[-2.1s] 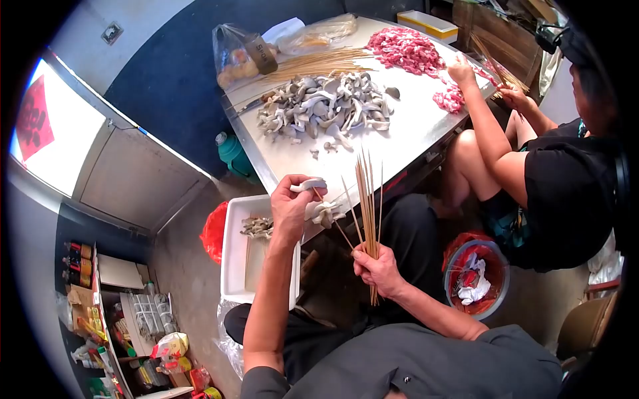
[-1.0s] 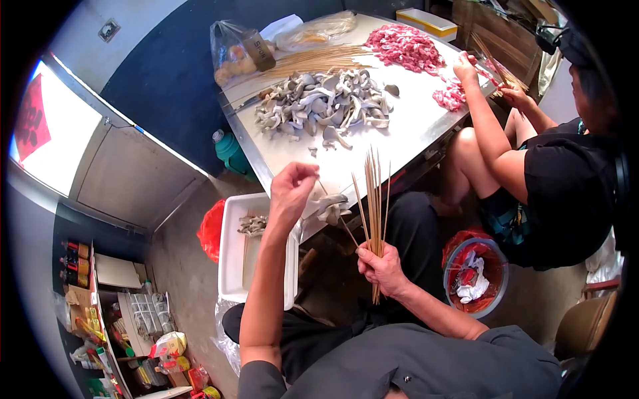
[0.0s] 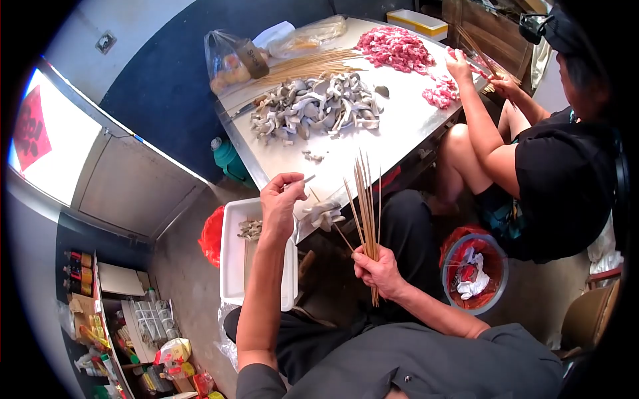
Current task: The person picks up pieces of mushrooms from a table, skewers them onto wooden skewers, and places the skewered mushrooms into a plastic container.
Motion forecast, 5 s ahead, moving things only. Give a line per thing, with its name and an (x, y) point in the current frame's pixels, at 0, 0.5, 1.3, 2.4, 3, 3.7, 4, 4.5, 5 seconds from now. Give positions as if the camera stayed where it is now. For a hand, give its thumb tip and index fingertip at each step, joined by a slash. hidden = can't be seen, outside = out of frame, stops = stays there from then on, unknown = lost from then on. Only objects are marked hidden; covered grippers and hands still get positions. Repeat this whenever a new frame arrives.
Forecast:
bundle of wooden skewers: (368, 226) (365, 228) (367, 226) (365, 228) (360, 225) (359, 231) (358, 231) (364, 224) (361, 209)
mushroom skewer: (327, 214) (322, 219) (328, 218) (323, 219) (317, 218) (317, 223) (317, 224) (328, 221) (334, 219)
oyster mushroom piece: (305, 181) (307, 188) (323, 210) (318, 212) (312, 211) hidden hidden hidden hidden
oyster mushroom piece: hidden hidden hidden hidden (267, 174) (297, 198) (299, 200) (316, 206) (331, 204)
left hand: (302, 182)/(302, 177) (298, 187)/(298, 184) (316, 204)/(309, 202) (303, 135)/(296, 140) (268, 171)/(266, 165) (289, 195)/(296, 191) (291, 196)/(293, 195) (316, 211)/(312, 205) (323, 207)/(320, 204)
right hand: (357, 255)/(356, 255) (354, 257)/(355, 257) (356, 258)/(356, 259) (354, 259)/(354, 259) (350, 258)/(350, 258) (350, 261)/(350, 261) (350, 261)/(351, 261) (353, 253)/(352, 253) (350, 238)/(347, 240)

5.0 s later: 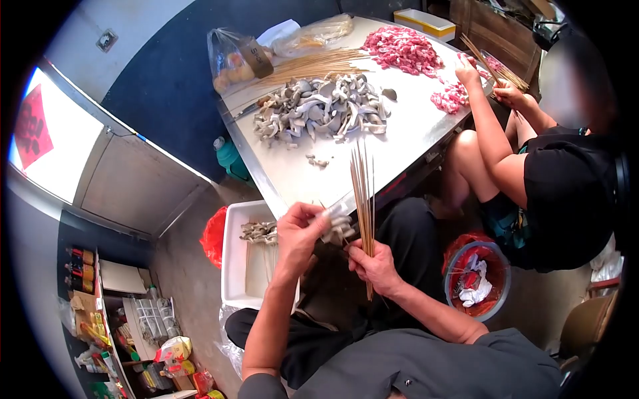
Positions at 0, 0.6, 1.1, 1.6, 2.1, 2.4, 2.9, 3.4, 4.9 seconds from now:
bundle of wooden skewers: (365, 218) (374, 218) (369, 224) (368, 226) (367, 228) (367, 229) (366, 232) (340, 246) (307, 302)
mushroom skewer: (337, 228) (342, 222) (337, 226) (337, 228) (337, 230) (337, 231) (341, 243) (320, 266) (252, 297)
oyster mushroom piece: hidden hidden (295, 183) (312, 204) (316, 202) (321, 205) (329, 226) (308, 256) hidden
left hand: (327, 217)/(324, 212) (285, 116)/(286, 115) (296, 183)/(295, 182) (312, 205)/(309, 200) (315, 205)/(311, 200) (316, 210)/(313, 206) (328, 233)/(320, 231) (309, 262)/(302, 260) (257, 296)/(248, 286)

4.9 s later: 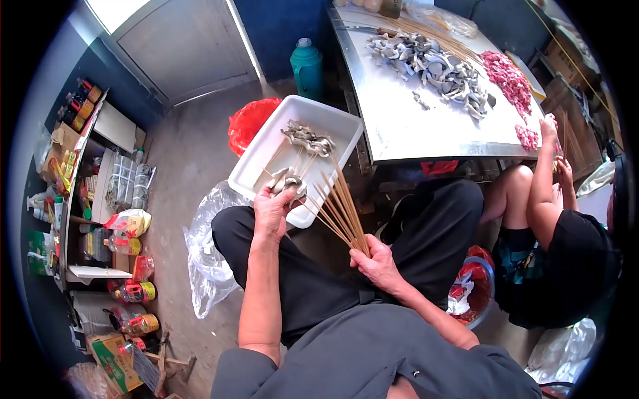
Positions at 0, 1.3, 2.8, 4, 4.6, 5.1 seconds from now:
bundle of wooden skewers: (346, 219) (353, 217) (365, 208) (359, 211) (363, 212) (365, 211)
mushroom skewer: (289, 186) (290, 182) (318, 193) (292, 184) (310, 190) (318, 193)
single wooden skewer: (321, 219) (338, 229) (341, 223) (329, 217) (334, 217) (338, 219)
left hand: (294, 187)/(287, 173) (297, 192)/(288, 169) (314, 186)/(318, 178) (300, 189)/(290, 170) (319, 193)/(312, 176) (323, 193)/(320, 181)

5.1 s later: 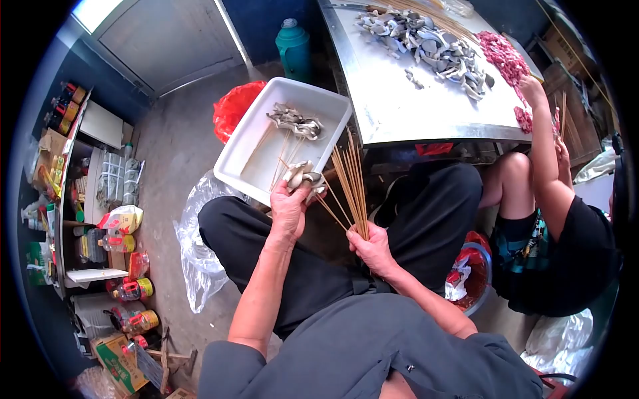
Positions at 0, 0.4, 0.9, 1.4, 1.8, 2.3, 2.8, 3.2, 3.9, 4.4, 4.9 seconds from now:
bundle of wooden skewers: (355, 198) (360, 192) (357, 198) (356, 199) (358, 200) (345, 191) (357, 194) (344, 199) (334, 186) (327, 188) (350, 194)
mushroom skewer: (305, 181) (310, 181) (311, 190) (320, 198) (327, 202) (325, 200) (335, 206) (274, 156) (324, 126) stops
single wooden skewer: (327, 206) (331, 204) (330, 210) (333, 218) (338, 222) (336, 216) (317, 200) (303, 187) hidden hidden hidden
left hand: (309, 180)/(307, 167) (300, 174)/(299, 164) (295, 173)/(300, 173) (305, 178)/(307, 180) (315, 187)/(316, 186) (310, 182)/(312, 182) (327, 190)/(331, 190) (266, 142)/(264, 137) (326, 123)/(326, 115) (316, 143)/(316, 137) (339, 50)/(338, 48)
right hand: (349, 233)/(351, 236) (352, 227)/(353, 232) (350, 232)/(351, 236) (349, 235)/(350, 239) (350, 232)/(351, 238) (341, 220)/(339, 218) (345, 217)/(346, 223) (342, 224)/(340, 231) (339, 213)/(332, 220) (337, 220)/(331, 219) (351, 231)/(342, 228)

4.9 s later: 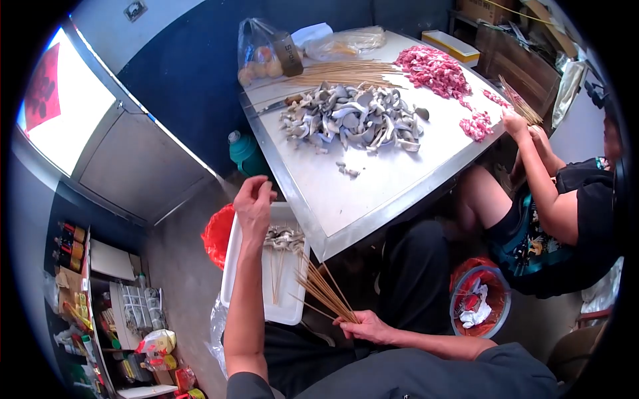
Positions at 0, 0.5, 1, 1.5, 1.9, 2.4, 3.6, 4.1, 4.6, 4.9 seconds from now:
bundle of wooden skewers: (330, 295) (330, 293) (330, 293) (346, 281) (377, 251) (374, 255) (378, 243) (375, 246) (379, 245) (382, 243)
mushroom skewer: (312, 307) (312, 304) (312, 307) (320, 295) (348, 251) (342, 255) (343, 235) (342, 240) (347, 239) (347, 242)
oyster mushroom piece: hidden hidden hidden (319, 149) (323, 203) (325, 225) (343, 238) (342, 241) (347, 240) (351, 238)
oyster mushroom piece: hidden hidden hidden hidden hidden hidden hidden (324, 134) (332, 206) (331, 212)
left hand: (267, 183)/(267, 179) (340, 114)/(338, 105) (346, 117)/(344, 114) (313, 151)/(311, 152) (316, 198)/(317, 194) (315, 218)/(317, 215) (329, 133)/(323, 135) (324, 145)/(319, 139) (332, 204)/(331, 197) (330, 211)/(327, 204)
right hand: (341, 325)/(334, 324) (344, 321)/(336, 319) (346, 322)/(338, 321) (356, 316)/(347, 313) (373, 286)/(365, 282) (368, 290)/(361, 287) (367, 276)/(361, 274) stops

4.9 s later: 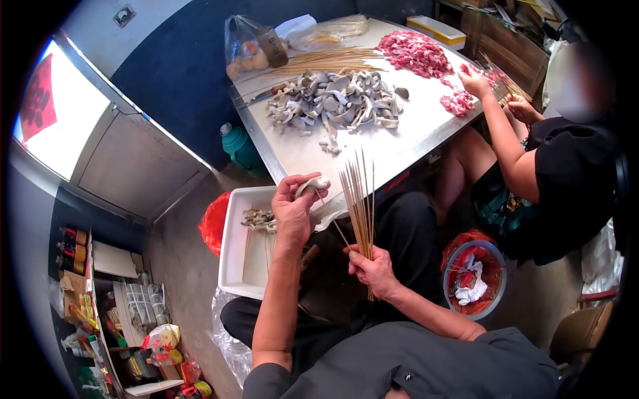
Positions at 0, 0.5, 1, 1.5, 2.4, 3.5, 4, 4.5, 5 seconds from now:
bundle of wooden skewers: (365, 214) (370, 211) (376, 207) (378, 210) hidden (371, 210) (371, 211) (370, 218) (368, 218)
mushroom skewer: (331, 214) (330, 219) (345, 197) (348, 201) hidden (341, 203) (340, 204) (336, 209) (334, 209)
oyster mushroom piece: (335, 210) (341, 206) (347, 201) hidden hidden hidden hidden hidden hidden
oyster mushroom piece: (313, 186) (319, 198) (342, 193) (344, 197) hidden hidden hidden hidden hidden
oyster mushroom piece: hidden hidden hidden hidden (325, 171) (339, 197) (336, 197) (332, 203) (330, 203)
oyster mushroom piece: hidden hidden hidden hidden hidden hidden (299, 143) (313, 176) (300, 182)
left hand: (311, 184)/(308, 178) (310, 202)/(315, 191) (324, 140)/(319, 136) (334, 136)/(333, 134) (321, 174)/(319, 170) (302, 114)/(300, 113) (296, 130)/(295, 128) (313, 177)/(313, 167) (299, 183)/(301, 170)

